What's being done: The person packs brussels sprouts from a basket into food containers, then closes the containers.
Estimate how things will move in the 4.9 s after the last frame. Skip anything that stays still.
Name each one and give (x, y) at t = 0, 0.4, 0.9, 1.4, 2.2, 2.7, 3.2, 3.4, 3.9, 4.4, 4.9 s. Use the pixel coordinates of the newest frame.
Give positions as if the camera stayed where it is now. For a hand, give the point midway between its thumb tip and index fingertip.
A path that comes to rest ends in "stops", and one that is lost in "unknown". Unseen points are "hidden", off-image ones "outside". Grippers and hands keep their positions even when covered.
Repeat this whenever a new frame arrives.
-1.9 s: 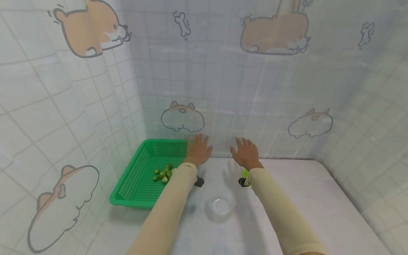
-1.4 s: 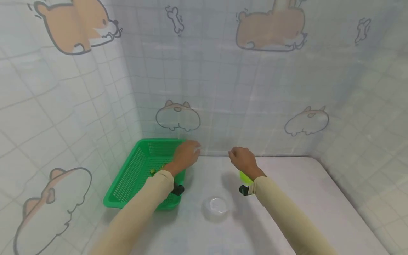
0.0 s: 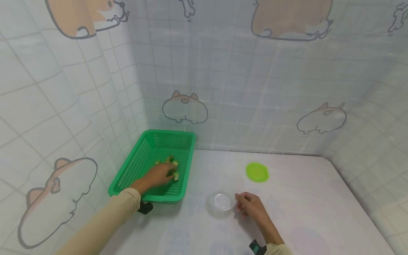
large pale brussels sprout: (176, 176) (177, 176) (175, 177) (174, 175) (184, 166) (202, 178) (217, 188) (222, 190) (227, 193) (227, 196) (228, 197)
left hand: (170, 174) (171, 178) (171, 179) (170, 177) (180, 169) (199, 181) (215, 190) (219, 193) (225, 196) (224, 199) (223, 201)

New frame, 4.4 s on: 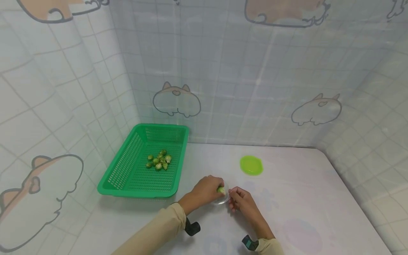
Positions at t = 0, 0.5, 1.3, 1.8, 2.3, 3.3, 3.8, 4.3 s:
left hand: (218, 194) (217, 195) (216, 184) (200, 168) (173, 161) (144, 158) (142, 155) (145, 158)

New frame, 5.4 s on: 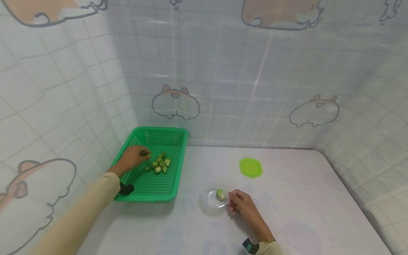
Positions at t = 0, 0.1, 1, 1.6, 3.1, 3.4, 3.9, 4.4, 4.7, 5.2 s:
small green brussels sprout: (149, 157) (150, 156) (168, 160) (186, 171) (222, 196) (222, 198) (222, 199) (223, 200) (212, 203) (212, 203)
left hand: (144, 156) (145, 156) (163, 162) (181, 173) (218, 200) (219, 202) (219, 203) (218, 202) (217, 201) (213, 192)

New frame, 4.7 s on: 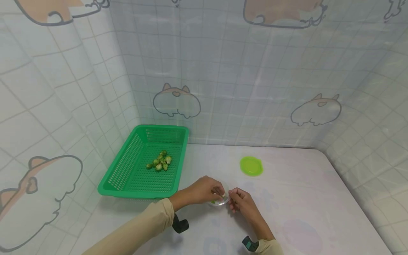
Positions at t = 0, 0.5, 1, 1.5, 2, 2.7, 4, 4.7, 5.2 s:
left hand: (217, 200) (213, 191) (197, 172) (168, 157) (151, 158) (142, 158) (151, 161) (150, 160) (153, 158)

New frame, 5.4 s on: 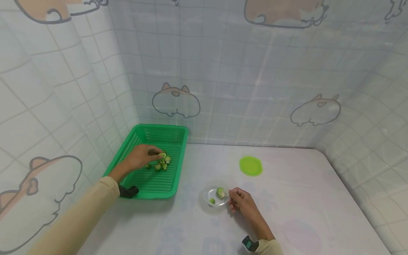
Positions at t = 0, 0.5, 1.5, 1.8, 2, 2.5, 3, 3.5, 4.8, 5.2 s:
medium light green brussels sprout: (163, 156) (173, 158) (206, 182) (213, 189) (217, 191) (220, 195) (223, 197) (222, 198) (218, 200) (218, 200)
left hand: (156, 156) (168, 159) (201, 184) (209, 191) (212, 193) (217, 197) (218, 201) (217, 201) (213, 185) (200, 169)

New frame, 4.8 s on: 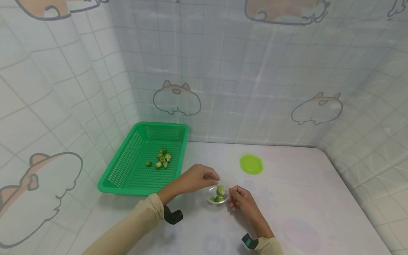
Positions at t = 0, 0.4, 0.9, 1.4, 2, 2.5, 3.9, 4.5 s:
small dark green brussels sprout: (149, 164) (149, 164) (149, 164) (149, 164) (149, 164) (149, 164) (158, 155) (172, 156)
left hand: (213, 183) (200, 168) (177, 157) (156, 153) (145, 152) (143, 159) (152, 157) (168, 157)

